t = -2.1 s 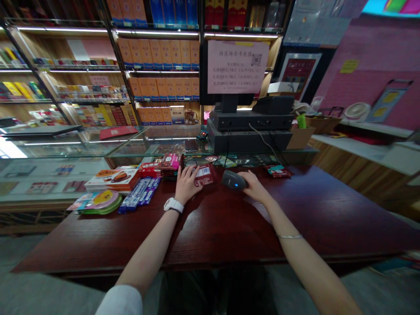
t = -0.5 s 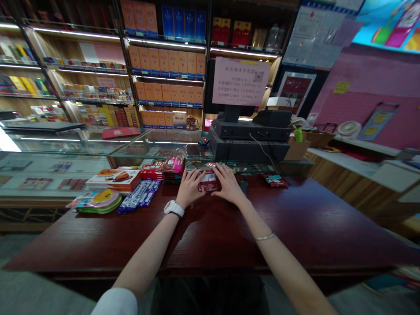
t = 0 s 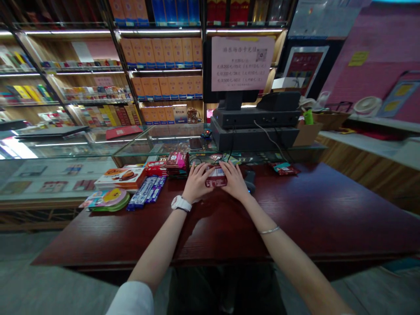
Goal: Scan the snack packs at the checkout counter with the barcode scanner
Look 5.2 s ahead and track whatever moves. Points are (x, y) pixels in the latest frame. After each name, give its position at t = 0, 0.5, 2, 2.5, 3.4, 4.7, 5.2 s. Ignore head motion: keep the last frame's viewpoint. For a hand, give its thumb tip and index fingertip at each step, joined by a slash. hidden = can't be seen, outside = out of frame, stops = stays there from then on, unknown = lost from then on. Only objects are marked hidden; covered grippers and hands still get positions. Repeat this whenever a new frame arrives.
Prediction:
green and maroon snack pack: (216, 176) (219, 170) (216, 174) (217, 177) (236, 169) (295, 167) (291, 168)
left hand: (212, 185)/(215, 168) (210, 180)/(216, 175) (212, 182)/(214, 166) (207, 184)/(213, 167) (235, 183)/(228, 161) (293, 179)/(285, 162) (289, 179)/(285, 167)
right hand: (221, 182)/(219, 163) (221, 181)/(224, 159) (224, 171)/(221, 170) (223, 173)/(220, 166) (246, 180)/(240, 170) (305, 179)/(295, 168) (301, 180)/(291, 169)

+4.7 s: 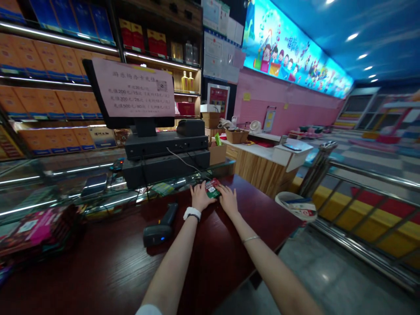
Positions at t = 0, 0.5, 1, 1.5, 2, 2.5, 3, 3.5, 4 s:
left hand: (215, 199)/(207, 183) (212, 200)/(208, 188) (216, 211)/(211, 199) (210, 207)/(207, 195) (208, 205)/(206, 195) (206, 208)/(203, 194) (171, 222)/(173, 202) (100, 250)/(104, 225) (16, 256)/(21, 239)
right hand: (224, 196)/(216, 187) (222, 197)/(214, 189) (220, 196)/(217, 192) (211, 198)/(211, 191) (211, 199)/(210, 190) (212, 198)/(210, 188) (186, 211)/(185, 196) (118, 240)/(114, 219) (61, 252)/(63, 226)

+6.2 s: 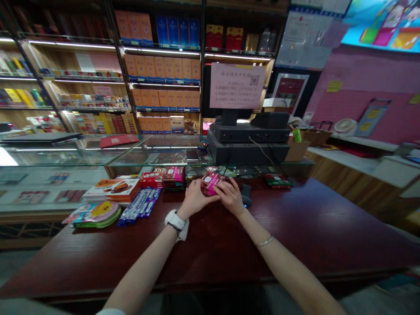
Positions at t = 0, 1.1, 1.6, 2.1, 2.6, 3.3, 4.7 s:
pink and maroon snack pack: (211, 184) (213, 188) (208, 188) (209, 189) (209, 190) (208, 188) (208, 193)
left hand: (217, 197)/(206, 185) (210, 203)/(207, 187) (200, 200)/(206, 187) (201, 201)/(209, 188) (203, 199)/(209, 185) (207, 199)/(206, 186) (200, 185)/(199, 185)
right hand: (219, 191)/(212, 188) (220, 194)/(217, 176) (217, 196)/(212, 180) (218, 196)/(212, 180) (217, 195)/(212, 180) (219, 191)/(211, 186) (212, 204)/(209, 184)

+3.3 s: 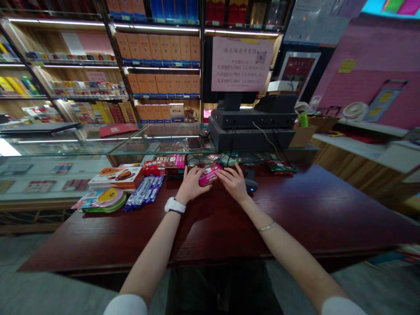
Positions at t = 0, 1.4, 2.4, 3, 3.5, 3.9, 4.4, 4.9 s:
black barcode scanner: (251, 183) (251, 183) (251, 183) (243, 184) (248, 185) (245, 185) (234, 188) (232, 183)
left hand: (210, 186)/(208, 173) (202, 172)/(201, 172) (209, 188)/(213, 178) (207, 187)/(209, 178) (208, 189)/(211, 179) (208, 189)/(209, 178) (205, 186)/(205, 176) (204, 184)/(203, 175)
right hand: (221, 178)/(213, 173) (214, 190)/(211, 171) (215, 188)/(213, 171) (234, 172)/(229, 166) (258, 181)/(247, 173) (254, 184)/(242, 174) (242, 188)/(233, 180) (240, 187)/(234, 179)

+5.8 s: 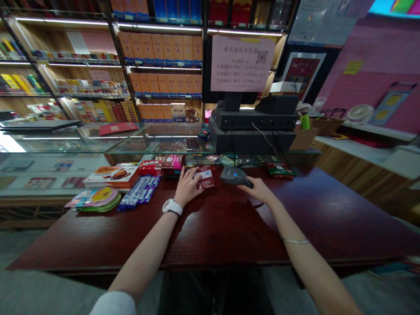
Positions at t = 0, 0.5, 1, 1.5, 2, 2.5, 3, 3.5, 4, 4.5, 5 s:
black barcode scanner: (235, 177) (230, 178) (230, 178) (232, 182) (236, 190) (236, 191) (245, 185) stops
left hand: (203, 187)/(202, 178) (202, 187)/(203, 179) (202, 187)/(203, 178) (202, 187)/(202, 178) (203, 187)/(202, 178) (202, 187)/(202, 177) (204, 186)/(206, 177) (206, 187)/(209, 176) (209, 187)/(204, 175) (210, 184)/(207, 171) (205, 178)/(205, 175)
right hand: (238, 186)/(237, 182) (233, 189)/(232, 184) (234, 188)/(232, 183) (239, 190)/(232, 179) (246, 193)/(231, 185) (247, 192)/(232, 184) (217, 183)/(214, 162) (220, 184)/(212, 170) (216, 183)/(207, 178) (222, 179)/(214, 172) (220, 178)/(217, 167)

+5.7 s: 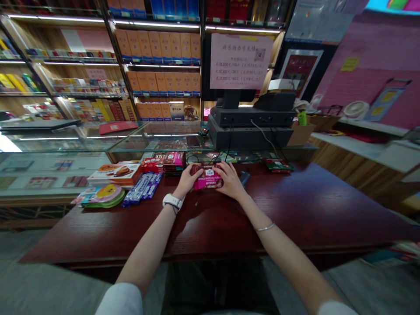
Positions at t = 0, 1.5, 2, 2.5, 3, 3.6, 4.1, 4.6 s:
pink and maroon snack pack: (207, 177) (295, 166) (299, 163) (292, 160) (293, 155) stops
left hand: (204, 170)/(201, 165) (283, 181)/(278, 166) (285, 177)/(283, 164) (281, 175)/(279, 164) (277, 172)/(279, 169) (278, 176)/(279, 166) (277, 178)/(280, 166) (264, 167)/(267, 157)
right hand: (215, 185)/(212, 169) (285, 181)/(284, 169) (291, 177)/(288, 166) (288, 175)/(283, 165) (287, 170)/(284, 165) (284, 178)/(282, 165) (284, 179)/(283, 164) (267, 169)/(268, 156)

